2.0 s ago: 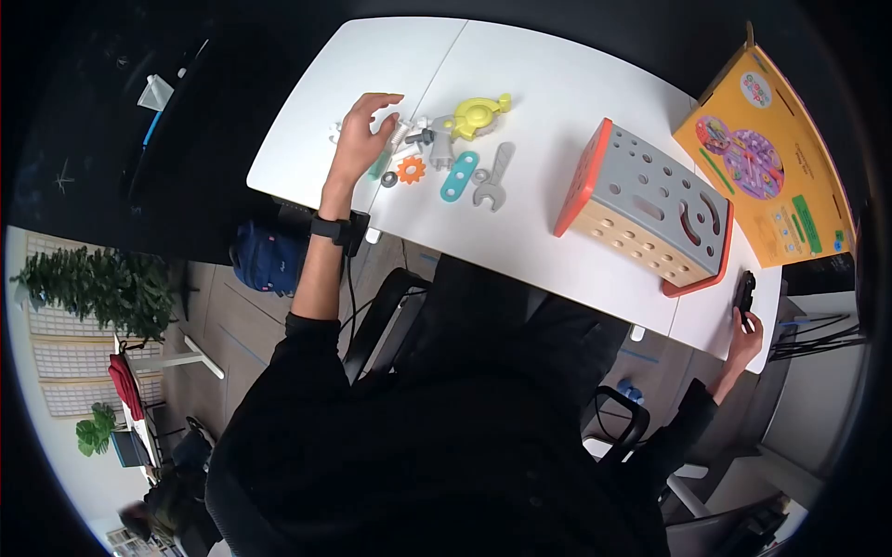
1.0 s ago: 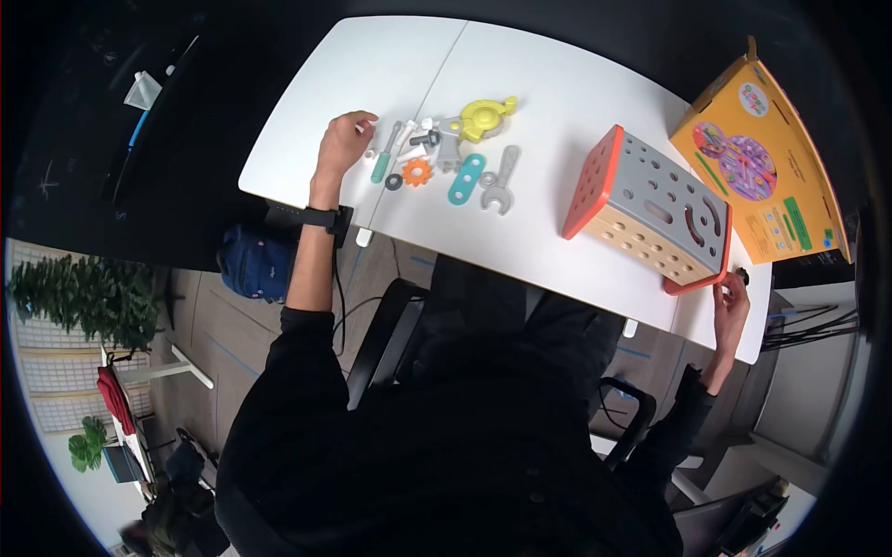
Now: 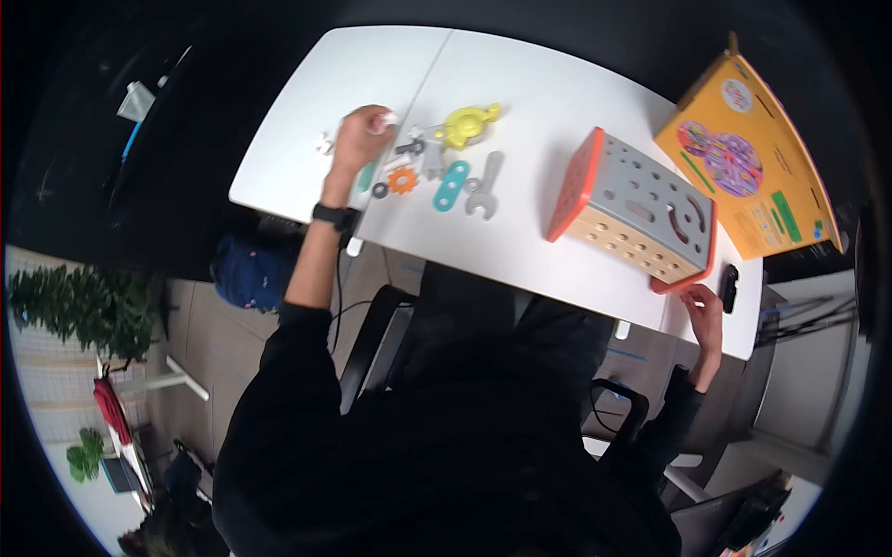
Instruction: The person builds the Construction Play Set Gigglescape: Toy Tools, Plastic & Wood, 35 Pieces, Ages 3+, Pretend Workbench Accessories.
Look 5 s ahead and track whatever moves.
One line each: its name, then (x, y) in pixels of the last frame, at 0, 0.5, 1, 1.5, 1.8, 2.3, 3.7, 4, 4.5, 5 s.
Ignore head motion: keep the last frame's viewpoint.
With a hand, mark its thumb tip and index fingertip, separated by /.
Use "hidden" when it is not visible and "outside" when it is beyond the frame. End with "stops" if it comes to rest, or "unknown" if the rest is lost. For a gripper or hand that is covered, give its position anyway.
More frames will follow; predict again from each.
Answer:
white plastic nut: (387, 120) (390, 154) (386, 190) (361, 176) (363, 158) hidden hidden hidden hidden hidden
white plastic bolt: (396, 162) (396, 162) (396, 162) (396, 162) (396, 162) (396, 162) (379, 172) (367, 154) (349, 164) (358, 151)
left hand: (384, 124)/(387, 110) (395, 167)/(401, 150) (389, 199)/(397, 191) (380, 181)/(369, 175) (378, 164)/(373, 151) (396, 137)/(395, 125) (381, 176)/(389, 160) (377, 155)/(378, 144) (354, 166)/(349, 157) (361, 154)/(354, 145)
right hand: (686, 291)/(686, 287) (680, 288)/(681, 275) (674, 294)/(673, 281) (669, 296)/(669, 288) (667, 293)/(667, 289) (666, 290)/(667, 288) (665, 290)/(665, 289) (665, 291)/(665, 289) (665, 292)/(666, 290) (670, 296)/(670, 292)

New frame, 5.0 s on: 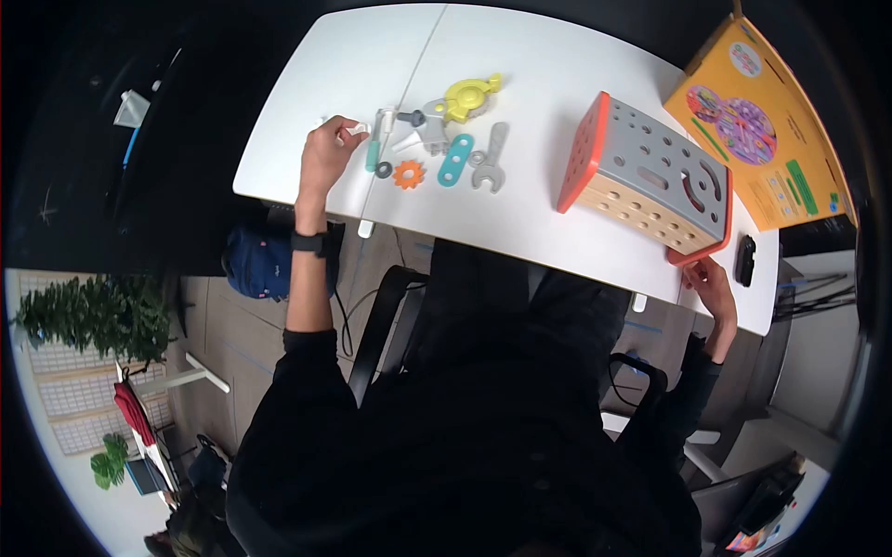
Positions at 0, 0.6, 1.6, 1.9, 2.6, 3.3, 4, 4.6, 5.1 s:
wooden toy toolbox with orange ends: (648, 180) (648, 180) (676, 179) (687, 186) (700, 217) stops
white plastic nut: hidden hidden hidden hidden (588, 147) hidden hidden (611, 172) hidden
white plastic bolt: (357, 130) (630, 266) (692, 245) (699, 225) (636, 208) (623, 193) (622, 180) stops
left hand: (360, 132)/(353, 124) (630, 277)/(631, 261) (617, 181)/(595, 188) (638, 165)/(611, 180) (614, 151)/(609, 164) (604, 164)/(608, 159) (604, 169)/(618, 164) (614, 155)/(617, 159) (610, 158)/(624, 155)
right hand: (688, 264)/(688, 260) (628, 273)/(622, 243) (695, 245)/(687, 224) (708, 228)/(700, 209) (643, 213)/(643, 204) (642, 199)/(644, 195) (640, 187)/(639, 169) (629, 193)/(625, 176) (637, 198)/(632, 183)

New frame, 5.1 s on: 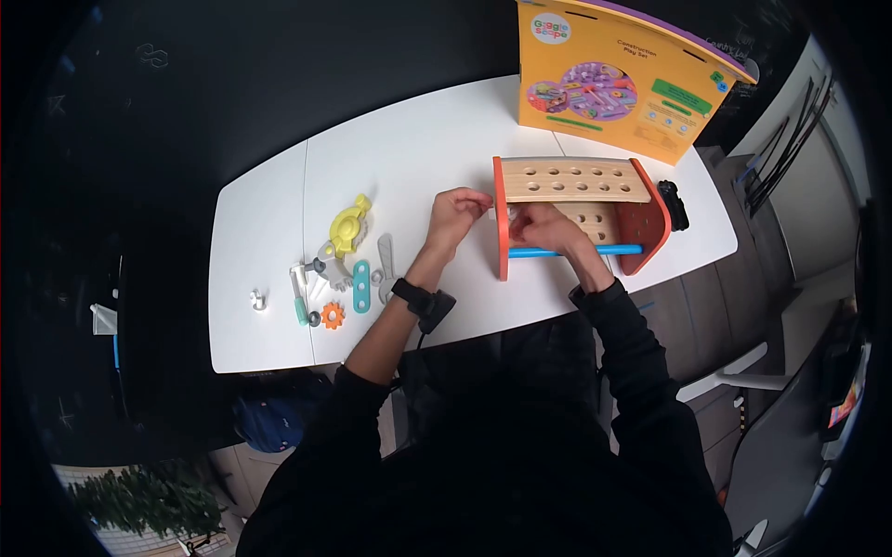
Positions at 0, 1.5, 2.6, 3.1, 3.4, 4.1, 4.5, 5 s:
wooden toy toolbox with orange ends: (580, 210) (578, 208) (581, 208) (577, 207) (567, 209) (551, 194) (523, 202) (521, 199)
white plastic nut: hidden (492, 212) hidden (496, 212) (490, 218) hidden hidden (429, 187)
left hand: (480, 206)/(491, 195) (484, 210)/(493, 203) (483, 211)/(491, 201) (485, 202)/(494, 208) (480, 181)/(481, 198) (477, 235)/(480, 202) (439, 255)/(423, 210) (444, 256)/(436, 217)
right hand: (519, 227)/(509, 216) (522, 223)/(504, 205) (524, 224)/(508, 221) (525, 219)/(507, 201) (536, 239)/(518, 222) (625, 204)/(629, 168) (599, 229)/(607, 183) (595, 234)/(598, 194)

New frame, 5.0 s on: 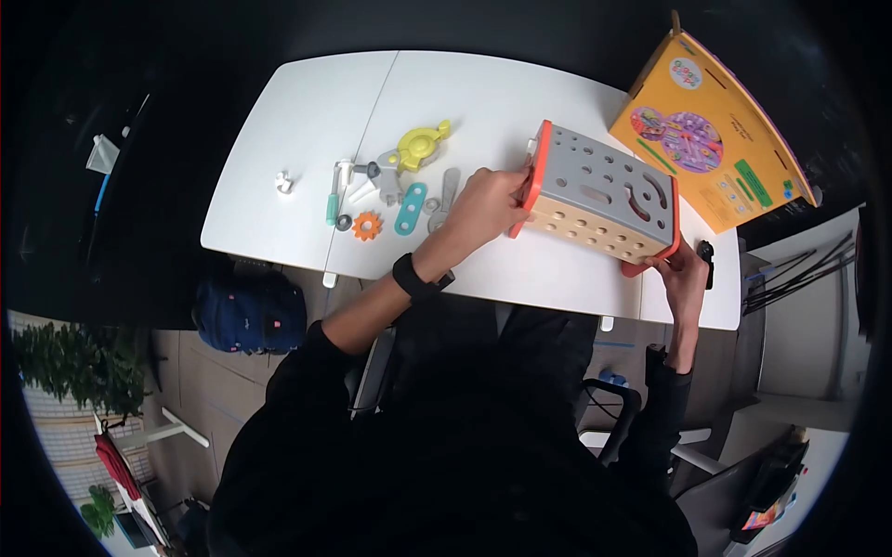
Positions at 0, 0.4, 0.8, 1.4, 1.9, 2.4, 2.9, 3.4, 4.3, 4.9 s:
white plastic bolt: (362, 192) (363, 192) (363, 191) (364, 191) (360, 213) (358, 223) (527, 271) (579, 265) (579, 243) (579, 231)
orange plastic gear: (367, 226) (367, 226) (367, 226) (367, 226) (369, 223) (369, 225) (540, 282) (589, 267) (580, 230) (583, 218)
left hand: (526, 212)/(531, 174) (440, 163)/(452, 151) (352, 183)/(361, 172) (364, 193)/(362, 177) (374, 225)/(362, 202) (377, 239)/(360, 220) (537, 295)/(544, 262) (566, 276)/(591, 252) (584, 261)/(576, 237) (582, 248)/(562, 223)
right hand: (651, 255)/(666, 224) (657, 285)/(666, 258) (663, 296)/(667, 274) (648, 312)/(653, 289) (646, 300)/(651, 287) (642, 298)/(648, 293) (564, 283)/(551, 261) (598, 262)/(586, 248) (689, 236)/(686, 214) (676, 215)/(661, 196)

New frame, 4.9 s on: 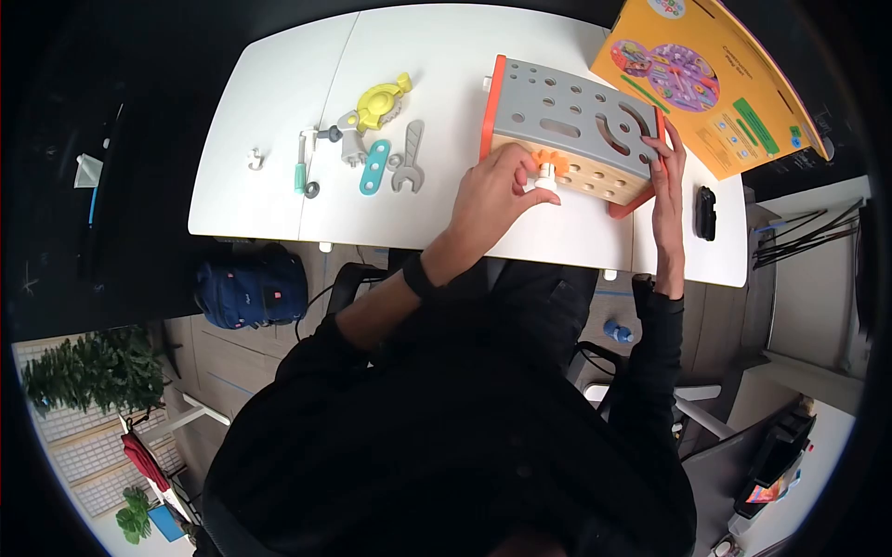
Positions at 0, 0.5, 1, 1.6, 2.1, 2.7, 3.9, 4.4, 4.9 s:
dark gray plastic bolt: (329, 134) (329, 134) (329, 134) (331, 135) (308, 135) (313, 165) (331, 154) stops
left hand: (551, 195)/(525, 169) (555, 193)/(530, 175) (397, 147)/(416, 136) (332, 139)/(331, 122) (310, 138)/(318, 124) (307, 170)/(320, 154) (303, 177)/(304, 164) (298, 181)/(303, 169) (322, 156)/(323, 137)

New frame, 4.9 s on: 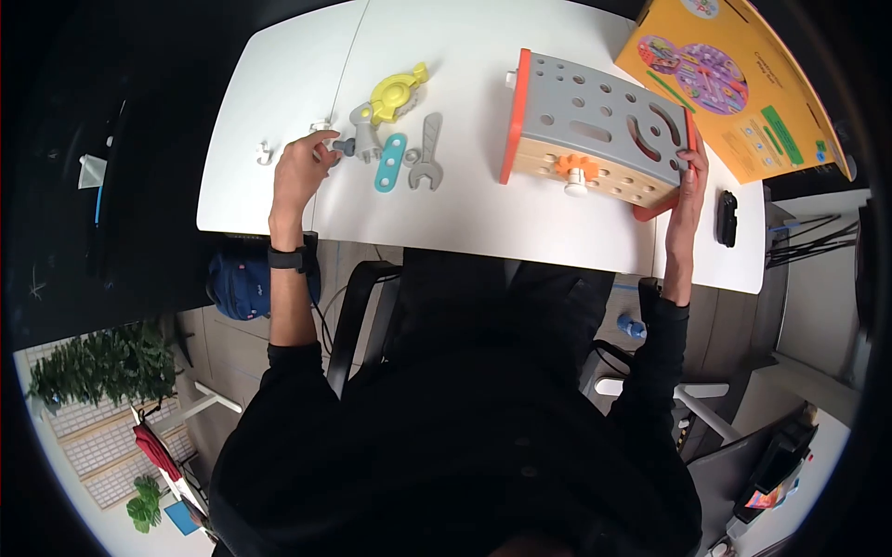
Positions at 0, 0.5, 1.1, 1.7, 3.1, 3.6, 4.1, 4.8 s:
white plastic bolt: (323, 125) (323, 125) (323, 125) (323, 125) (323, 125) (332, 128) (320, 121) (522, 236)
left hand: (335, 151)/(336, 131) (333, 165)/(334, 146) (329, 165)/(328, 148) (333, 159)/(331, 140) (323, 148)/(322, 132) (330, 148)/(335, 136) (306, 123)/(303, 115) (506, 222)/(513, 210)
right hand: (693, 167)/(677, 149) (693, 168)/(677, 147) (696, 171)/(678, 150) (698, 171)/(678, 149) (696, 168)/(680, 152) (695, 168)/(679, 151) (697, 168)/(683, 146) (547, 257)/(541, 235)

